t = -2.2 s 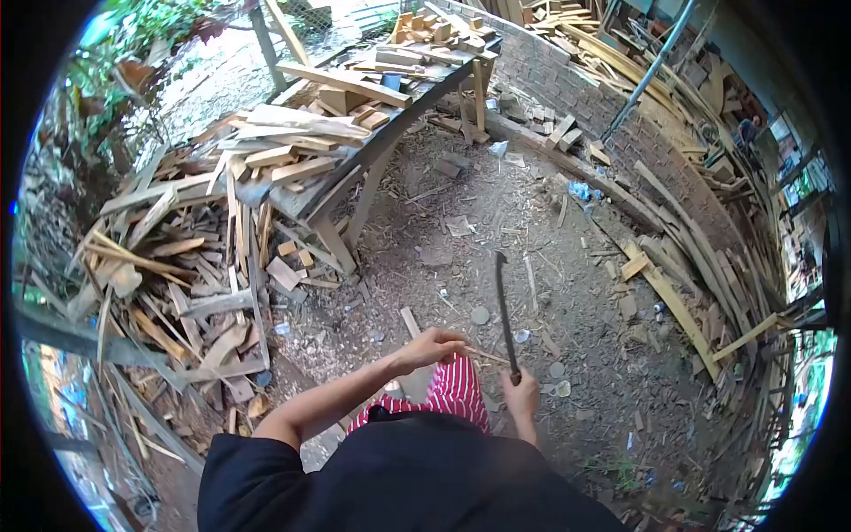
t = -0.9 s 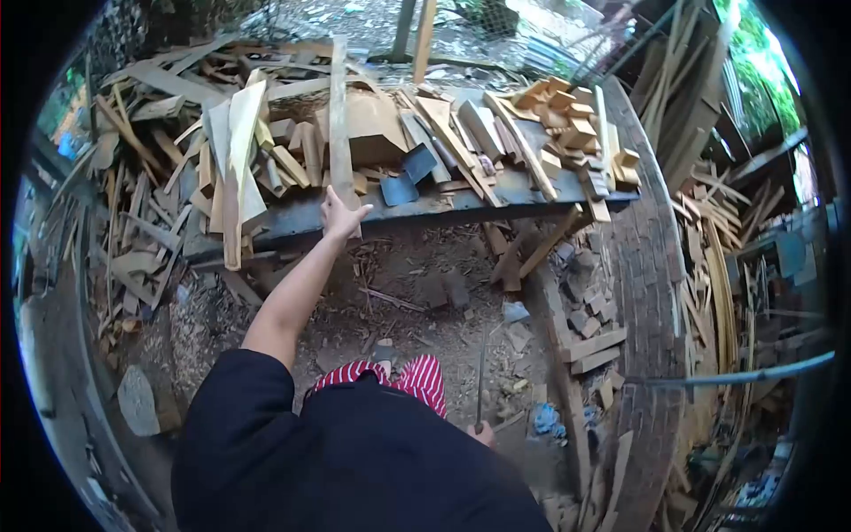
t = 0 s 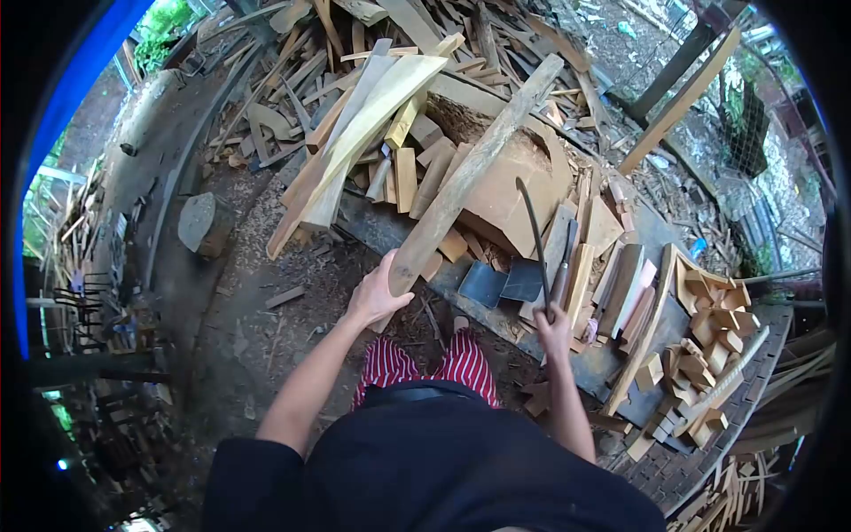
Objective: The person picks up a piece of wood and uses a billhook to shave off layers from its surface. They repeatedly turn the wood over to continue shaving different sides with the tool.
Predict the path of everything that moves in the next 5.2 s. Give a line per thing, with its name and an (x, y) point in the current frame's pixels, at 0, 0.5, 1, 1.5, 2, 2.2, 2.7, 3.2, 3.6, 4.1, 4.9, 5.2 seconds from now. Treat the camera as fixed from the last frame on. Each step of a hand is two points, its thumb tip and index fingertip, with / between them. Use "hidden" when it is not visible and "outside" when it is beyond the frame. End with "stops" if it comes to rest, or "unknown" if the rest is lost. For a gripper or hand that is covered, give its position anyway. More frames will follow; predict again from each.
long tapered wooden plank: (461, 186) (424, 158) (162, 401) (288, 494) (303, 520) (308, 513) (332, 478) (291, 454) (249, 413) (224, 433) (201, 402) (215, 415)
dark curved billhook: (543, 266) (526, 237) (459, 239) (422, 346) (374, 416) (372, 413) (388, 374) (371, 342) (351, 333) (395, 344) (185, 409) (241, 410)
left hand: (409, 297)/(393, 248) (346, 365)/(335, 311) (341, 476)/(337, 431) (346, 525)/(332, 492) outside outside outside outside/(226, 516) outside/(162, 516) outside/(154, 491) (142, 530)/(123, 493) outside/(140, 500)
right hand: (537, 311)/(538, 316) (531, 267)/(528, 281) (473, 265)/(477, 276) (429, 365)/(436, 374) (393, 431)/(400, 433) (389, 430)/(395, 433) (413, 400)/(417, 403) (391, 366)/(398, 372) (373, 356)/(378, 357) (423, 369)/(438, 366) (312, 461)/(275, 437) (314, 435)/(284, 406)

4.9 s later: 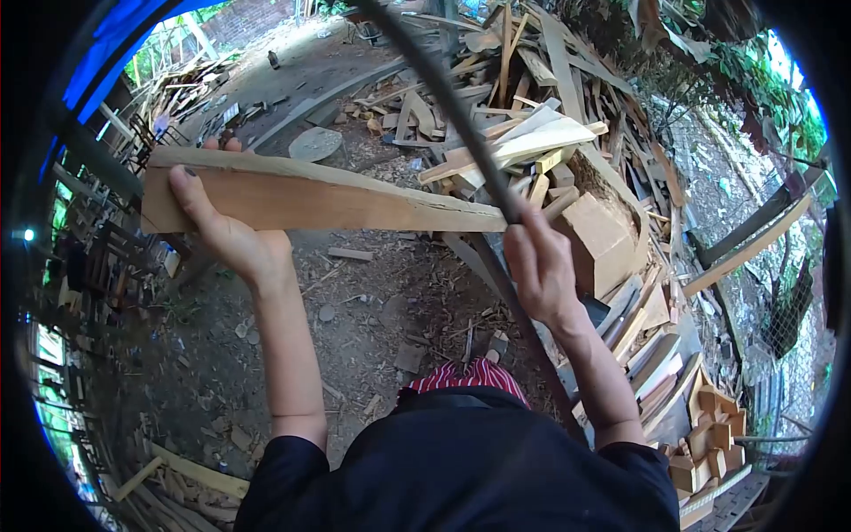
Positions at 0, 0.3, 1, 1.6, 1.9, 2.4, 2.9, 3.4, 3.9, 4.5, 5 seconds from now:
long tapered wooden plank: (332, 199) (335, 221) (342, 223) (337, 204) (354, 194) (384, 202) (355, 201) (347, 200) (356, 205) (356, 200) (349, 198)
dark curved billhook: (459, 122) (424, 196) (439, 121) (442, 184) (441, 147) (511, 105) (467, 131) (456, 173) (500, 214) (458, 203) (460, 203)
left hand: (171, 178)/(191, 151) (165, 214)/(192, 182) (170, 219)/(195, 184) (198, 208)/(229, 152) (203, 181)/(251, 134) (199, 194)/(250, 146) (199, 199)/(244, 153) (196, 197)/(232, 155) (197, 201)/(234, 162) (199, 194)/(229, 157) (201, 187)/(227, 148)
right hand: (508, 232)/(497, 195) (475, 251)/(464, 217) (488, 205)/(471, 149) (488, 237)/(478, 222) (497, 225)/(495, 218) (538, 188)/(533, 197) (518, 201)/(520, 223) (501, 230)/(506, 243) (533, 247)/(538, 260) (504, 243)/(513, 252) (506, 242)/(519, 245)

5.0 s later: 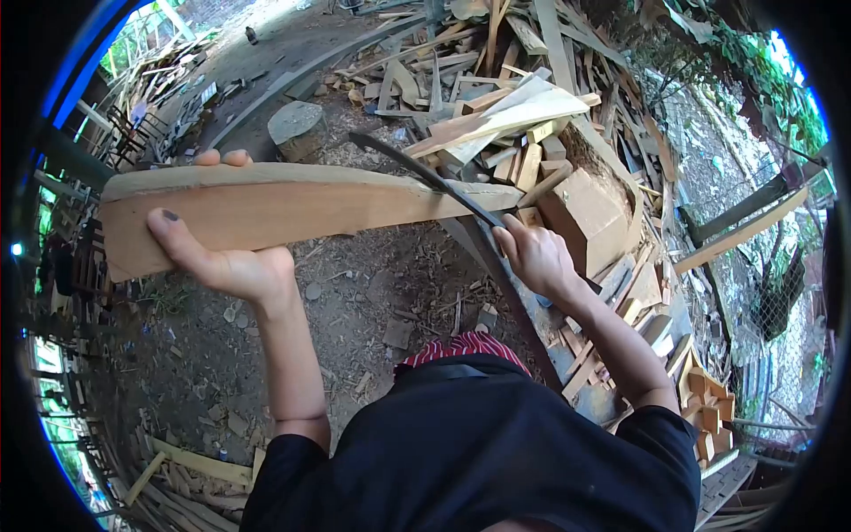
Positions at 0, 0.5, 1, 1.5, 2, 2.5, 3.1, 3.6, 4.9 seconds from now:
long tapered wooden plank: (316, 202) (332, 194) (349, 199) (371, 196) (347, 188) (341, 182) (343, 175) (353, 184) (369, 197)
dark curved billhook: (445, 188) (448, 172) (503, 94) (557, 96) (467, 135) (504, 173) (466, 165) (472, 176) (513, 141)
left hand: (147, 216)/(176, 159) (154, 198)/(188, 139) (155, 212)/(191, 145) (165, 214)/(219, 125) (169, 191)/(197, 138) (169, 184)/(199, 129) (166, 162)/(189, 123) (172, 177)/(196, 129) (172, 230)/(211, 144)
right hand: (497, 232)/(510, 233) (502, 218)/(509, 217) (543, 186)/(533, 197) (576, 172)/(566, 195) (523, 205)/(513, 211) (544, 228)/(547, 233) (516, 216)/(524, 223) (519, 222)/(525, 226) (554, 199)/(549, 209)

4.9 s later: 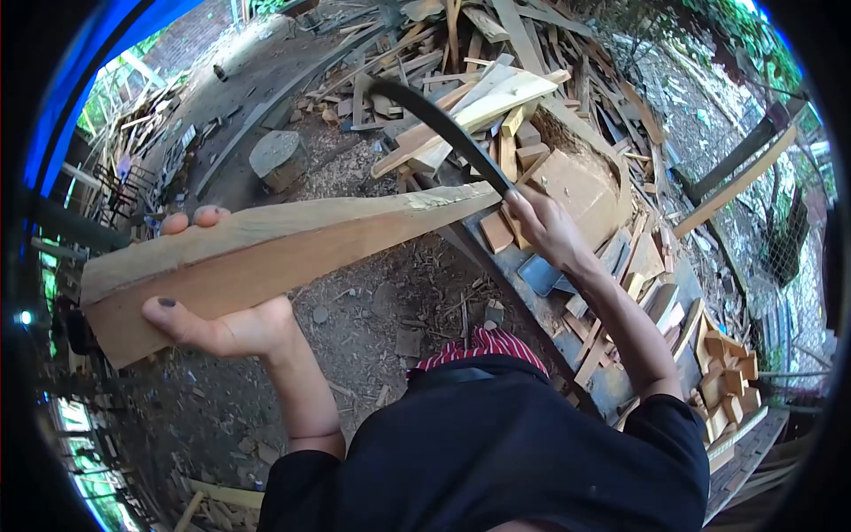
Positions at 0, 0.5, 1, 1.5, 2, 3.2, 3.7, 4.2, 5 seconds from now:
long tapered wooden plank: (303, 242) (306, 237) (295, 247) (296, 250) (302, 234) (313, 206) (301, 201) (281, 209) (276, 228)
dark curved billhook: (461, 142) (422, 200) (418, 203) (434, 203) (429, 201) (440, 189) (435, 182) (419, 182) (463, 174)
left hand: (142, 309)/(161, 225) (138, 289)/(164, 224) (149, 304)/(170, 237) (152, 318)/(168, 240) (143, 306)/(165, 227) (129, 243)/(150, 191) (133, 230)/(154, 182) (134, 238)/(152, 190) (141, 268)/(158, 214)
right hand: (512, 194)/(514, 204) (475, 233)/(484, 233) (478, 240)/(490, 237) (490, 240)/(501, 238) (484, 237)/(497, 234) (493, 225)/(503, 226) (488, 215)/(501, 218) (481, 210)/(493, 211) (513, 210)/(520, 215)

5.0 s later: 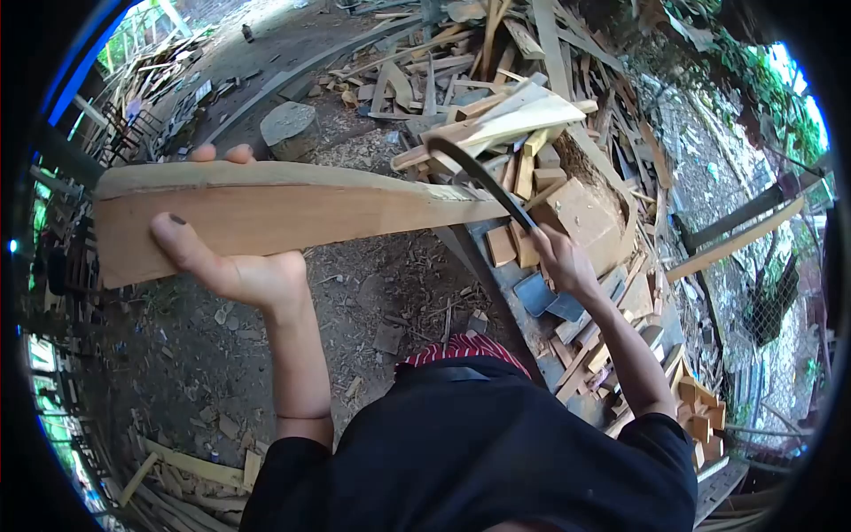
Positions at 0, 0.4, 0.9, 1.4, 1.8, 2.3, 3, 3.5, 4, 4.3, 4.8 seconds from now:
long tapered wooden plank: (316, 206) (336, 197) (338, 198) (351, 190) (362, 190) (355, 191) (352, 190) (349, 190) (349, 181) (337, 179) (349, 182)
dark curved billhook: (492, 186) (463, 193) (467, 191) (475, 173) (486, 107) (470, 146) (475, 134) (490, 100) (472, 147) (483, 185) (494, 130)
left hand: (150, 223)/(178, 162) (148, 208)/(186, 140) (155, 210)/(179, 146) (154, 186)/(193, 125) (159, 187)/(187, 125) (159, 182)/(190, 125) (152, 194)/(194, 124) (157, 185)/(193, 124) (162, 173)/(206, 112) (159, 182)/(197, 112) (157, 189)/(216, 113)
right hand: (535, 231)/(538, 237) (511, 235)/(519, 241) (511, 233)/(522, 236) (518, 227)/(525, 227) (532, 191)/(536, 204) (521, 206)/(526, 212) (528, 213)/(533, 211) (527, 187)/(528, 198) (520, 203)/(524, 215) (527, 233)/(535, 231) (531, 217)/(537, 212)

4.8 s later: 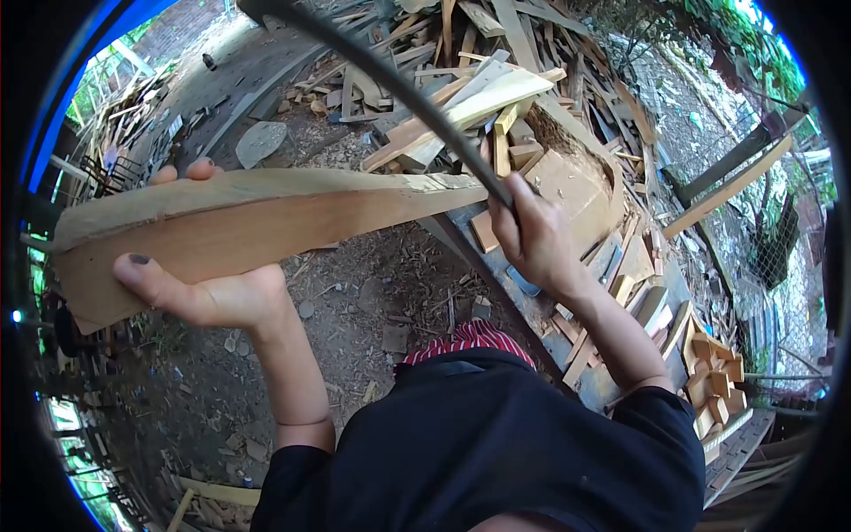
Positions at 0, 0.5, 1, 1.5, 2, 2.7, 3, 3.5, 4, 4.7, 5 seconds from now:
long tapered wooden plank: (286, 214) (283, 221) (288, 215) (291, 213) (289, 225) (255, 218) (235, 216) (251, 206) (245, 210) (283, 153) (256, 104)
dark curved billhook: (436, 122) (432, 108) (437, 135) (444, 167) (456, 179) (443, 159) (449, 137) (459, 141) (484, 200) (432, 180) (450, 54)
left hand: (116, 266)/(154, 178) (121, 272)/(151, 187) (120, 262)/(157, 174) (113, 265)/(141, 172) (124, 271)/(141, 191) (121, 250)/(145, 170) (125, 257)/(143, 168) (146, 230)/(169, 155) (70, 257)/(115, 161) (65, 154)/(142, 60) (91, 76)/(147, 26)
right hand: (491, 206)/(499, 199) (480, 190)/(491, 190) (489, 199)/(498, 200) (501, 213)/(509, 211) (506, 225)/(511, 223) (498, 205)/(507, 205) (500, 199)/(504, 193) (506, 196)/(508, 192) (509, 251)/(512, 251) (470, 238)/(479, 223) (483, 166)/(498, 157)

